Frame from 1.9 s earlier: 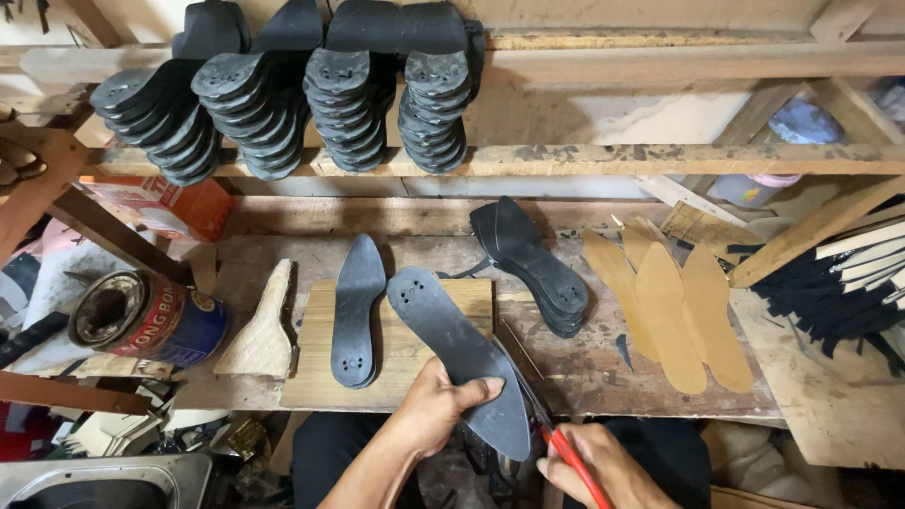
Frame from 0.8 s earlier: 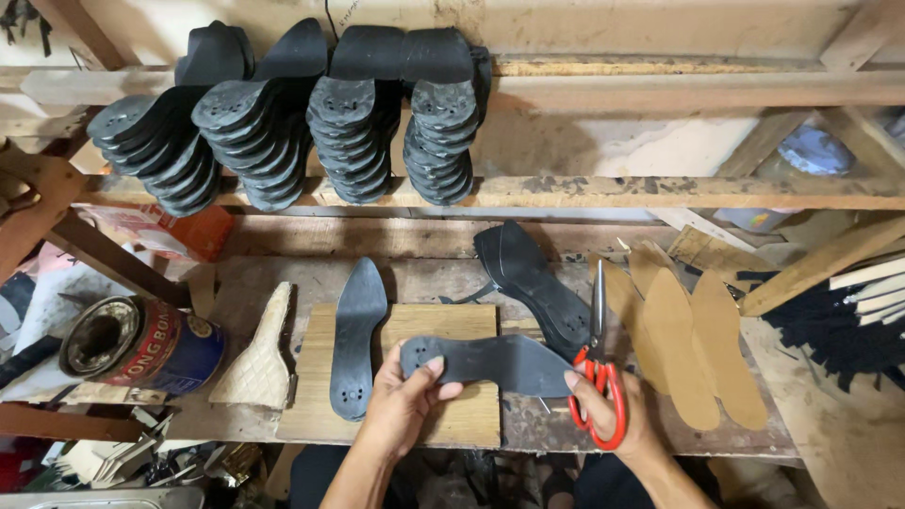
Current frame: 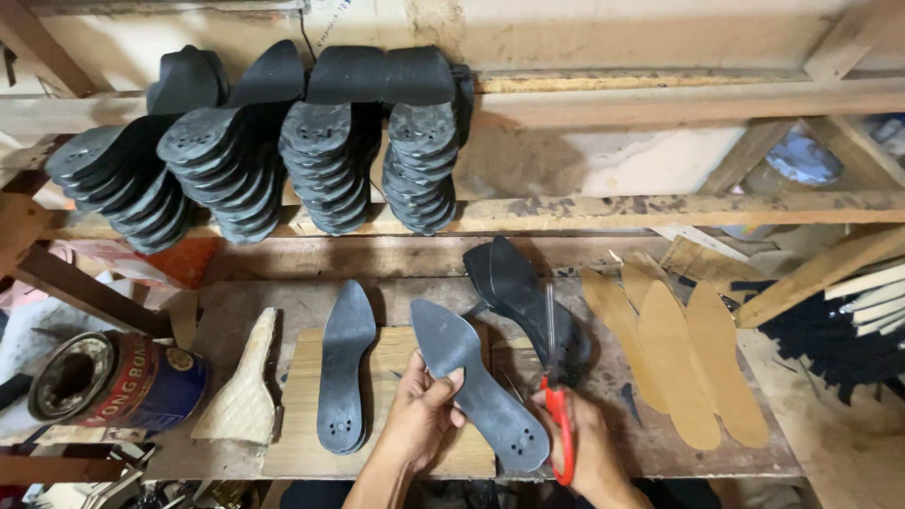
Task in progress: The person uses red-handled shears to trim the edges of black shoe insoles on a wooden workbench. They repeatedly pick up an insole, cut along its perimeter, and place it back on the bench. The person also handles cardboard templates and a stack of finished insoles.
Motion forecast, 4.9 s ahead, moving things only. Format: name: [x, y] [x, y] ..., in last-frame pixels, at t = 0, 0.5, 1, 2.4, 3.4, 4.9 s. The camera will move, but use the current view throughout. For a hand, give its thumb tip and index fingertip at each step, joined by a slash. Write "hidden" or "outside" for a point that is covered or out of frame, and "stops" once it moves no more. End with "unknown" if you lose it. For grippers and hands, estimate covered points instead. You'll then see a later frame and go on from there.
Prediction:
red-handled shears: [556, 386] [519, 403] [524, 422] [584, 404] [542, 328] [545, 353]
black pointed insole: [478, 385] [462, 398] [455, 415] [333, 371] [335, 345] [335, 345]
left hand: [461, 374]/[455, 347] [451, 385]/[442, 350] [450, 395]/[442, 358] [342, 348]/[308, 312] [460, 346]/[441, 319] [412, 382]/[378, 334]
right hand: [530, 420]/[539, 397] [512, 459]/[503, 407] [520, 469]/[524, 429] [557, 427]/[566, 418] [543, 343]/[565, 317] [530, 365]/[555, 338]

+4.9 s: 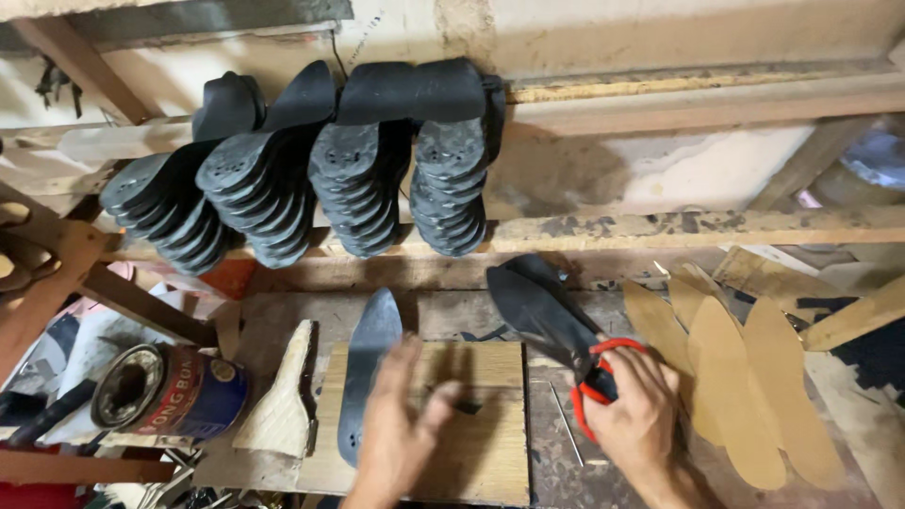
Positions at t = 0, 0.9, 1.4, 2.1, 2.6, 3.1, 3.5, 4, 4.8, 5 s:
red-handled shears: [590, 368] [686, 378] [685, 368] [677, 367] [609, 407] [596, 423] [604, 448] [607, 458] [614, 459] [614, 446]
black pointed insole: [544, 320] [505, 351] [428, 339] [366, 367] [402, 364] [500, 477] outside outside outside [494, 502]
left hand: [450, 396]/[415, 347] [503, 390]/[501, 356] [417, 374]/[403, 342] [381, 428]/[342, 380] [399, 368]/[385, 366] [502, 412]/[508, 408] [527, 459]/[530, 454] [527, 471]/[529, 460] [519, 473]/[520, 465] [510, 454]/[509, 449]
right hand: [574, 381]/[600, 352] [639, 371]/[655, 361] [642, 363]/[654, 355] [633, 361]/[645, 358] [573, 421]/[599, 389] [600, 465]/[608, 418] [639, 493]/[616, 422] [639, 503]/[618, 434] [665, 500]/[659, 472] [643, 488]/[641, 451]

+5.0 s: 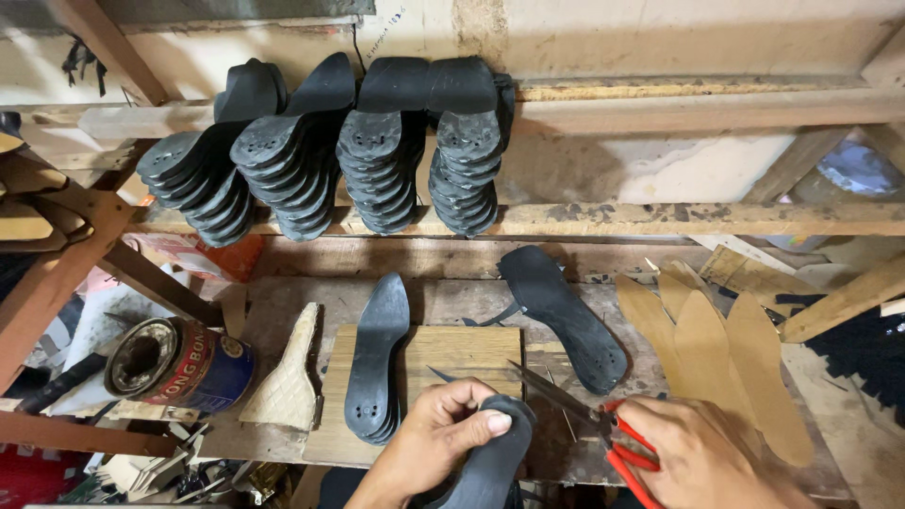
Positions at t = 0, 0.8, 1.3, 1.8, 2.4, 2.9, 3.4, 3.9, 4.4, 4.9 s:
red-handled shears: [600, 421] [609, 393] [606, 397] [600, 398] [596, 398] [589, 435] [568, 452] [579, 459] [624, 401] [632, 395]
black pointed insole: [378, 353] [378, 353] [378, 353] [381, 349] [391, 346] [476, 461] [498, 485] [495, 489] [472, 423] [452, 308]
black pointed insole: [489, 461] [478, 327] [448, 313] stops
left hand: [503, 423]/[502, 420] [451, 386]/[457, 371] [398, 415]/[393, 384] [401, 412]/[373, 377] [330, 372]/[317, 356] [476, 431]/[468, 415] [515, 466]/[510, 444] [518, 475]/[515, 458] [461, 400]/[460, 365] [442, 340]/[445, 338]
right hand: [624, 458]/[623, 426] [600, 407]/[615, 403] [601, 408]/[614, 391] [601, 410]/[609, 389] [598, 413]/[607, 402] [591, 458]/[598, 423] [596, 496]/[588, 426] [598, 503]/[597, 447] [613, 415]/[624, 418] [617, 418]/[633, 424]

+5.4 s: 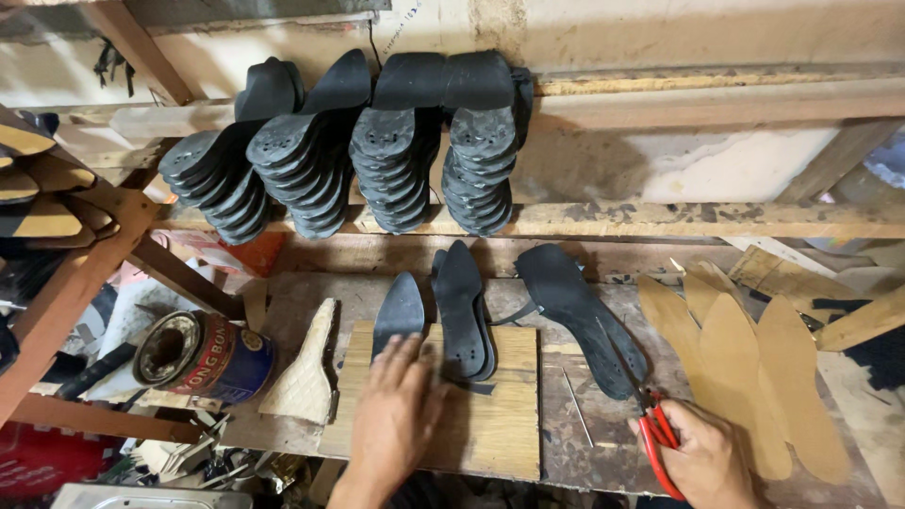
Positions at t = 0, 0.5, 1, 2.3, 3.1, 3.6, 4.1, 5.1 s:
red-handled shears: [646, 406] [629, 410] [634, 422] [654, 407] [638, 414] [640, 415] [630, 424] [629, 420]
black pointed insole: [397, 332] [392, 348] [456, 438] [464, 354] [461, 304] [461, 304] [461, 304] hidden
black pointed insole: hidden hidden [394, 334] [394, 334] [395, 345] [378, 343] [493, 452] [450, 294]
left hand: [441, 392]/[428, 360] [386, 381]/[381, 351] [442, 408]/[435, 383] [455, 367]/[448, 354] [411, 407]/[395, 362] [355, 387]/[346, 367] [482, 418]/[480, 395] [437, 349]/[443, 335]
right hand: [639, 429]/[650, 419] [628, 433]/[644, 410] [624, 447]/[633, 407] [649, 428]/[667, 410] [636, 439]/[655, 414] [639, 443]/[655, 415] [636, 451]/[638, 409] [627, 443]/[636, 403]

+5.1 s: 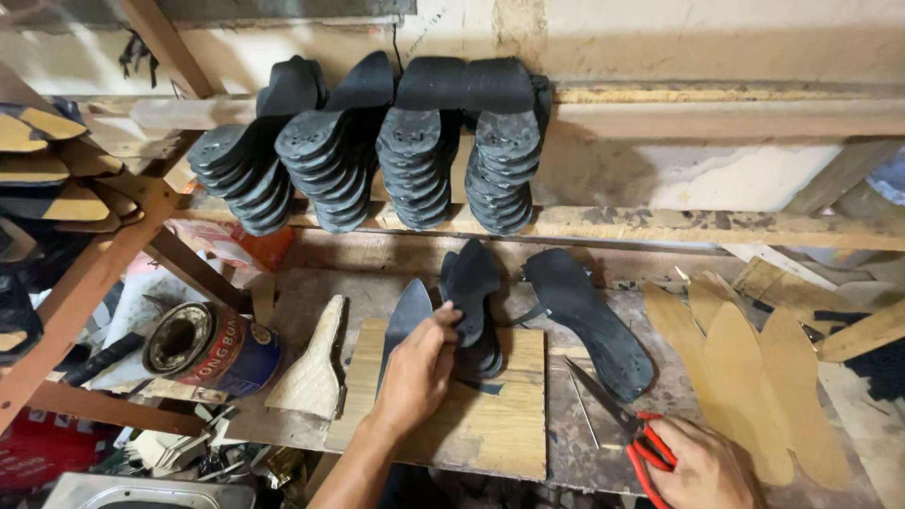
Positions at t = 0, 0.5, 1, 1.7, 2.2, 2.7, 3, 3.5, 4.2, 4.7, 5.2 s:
red-handled shears: [633, 426] [630, 423] [627, 416] [601, 409] [607, 420] [660, 397] [687, 367] [680, 373] stops
black pointed insole: [404, 332] [399, 349] [375, 367] [484, 469] [494, 470] [503, 420] [484, 300] [480, 302] [478, 306] [433, 330] [471, 354]
left hand: [447, 349]/[455, 335] [417, 424]/[393, 375] [365, 363]/[358, 348] [517, 439]/[505, 423] [525, 442]/[511, 432] [506, 401]/[513, 385] [471, 341]/[497, 310] [473, 302]/[432, 293] [480, 317]/[433, 275] [434, 362]/[395, 319] [457, 382]/[425, 360]
right hand: [631, 448]/[640, 408] [631, 452]/[642, 414] [627, 445]/[636, 401] [646, 445]/[636, 399] [641, 454]/[638, 411] [657, 408]/[671, 386] [686, 391]/[703, 377] [677, 396]/[700, 380] stops

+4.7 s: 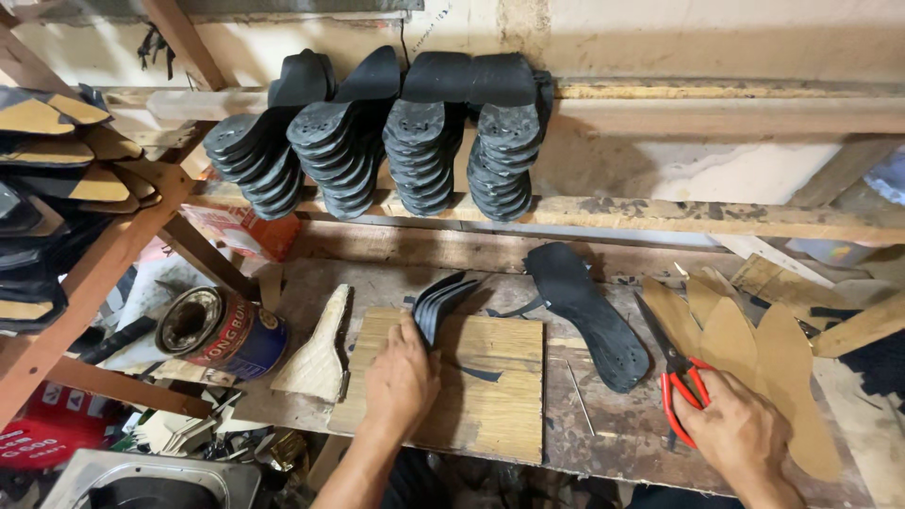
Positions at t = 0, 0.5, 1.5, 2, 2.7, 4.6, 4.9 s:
black pointed insole: [436, 314] [469, 335] [379, 334] [408, 347] [424, 306] [394, 362] [394, 362]
left hand: [436, 352]/[399, 309] [458, 371]/[428, 349] [378, 336]/[359, 325] [402, 352]/[383, 348] [427, 371]/[425, 334] [248, 414]/[205, 334] [298, 388]/[271, 317]

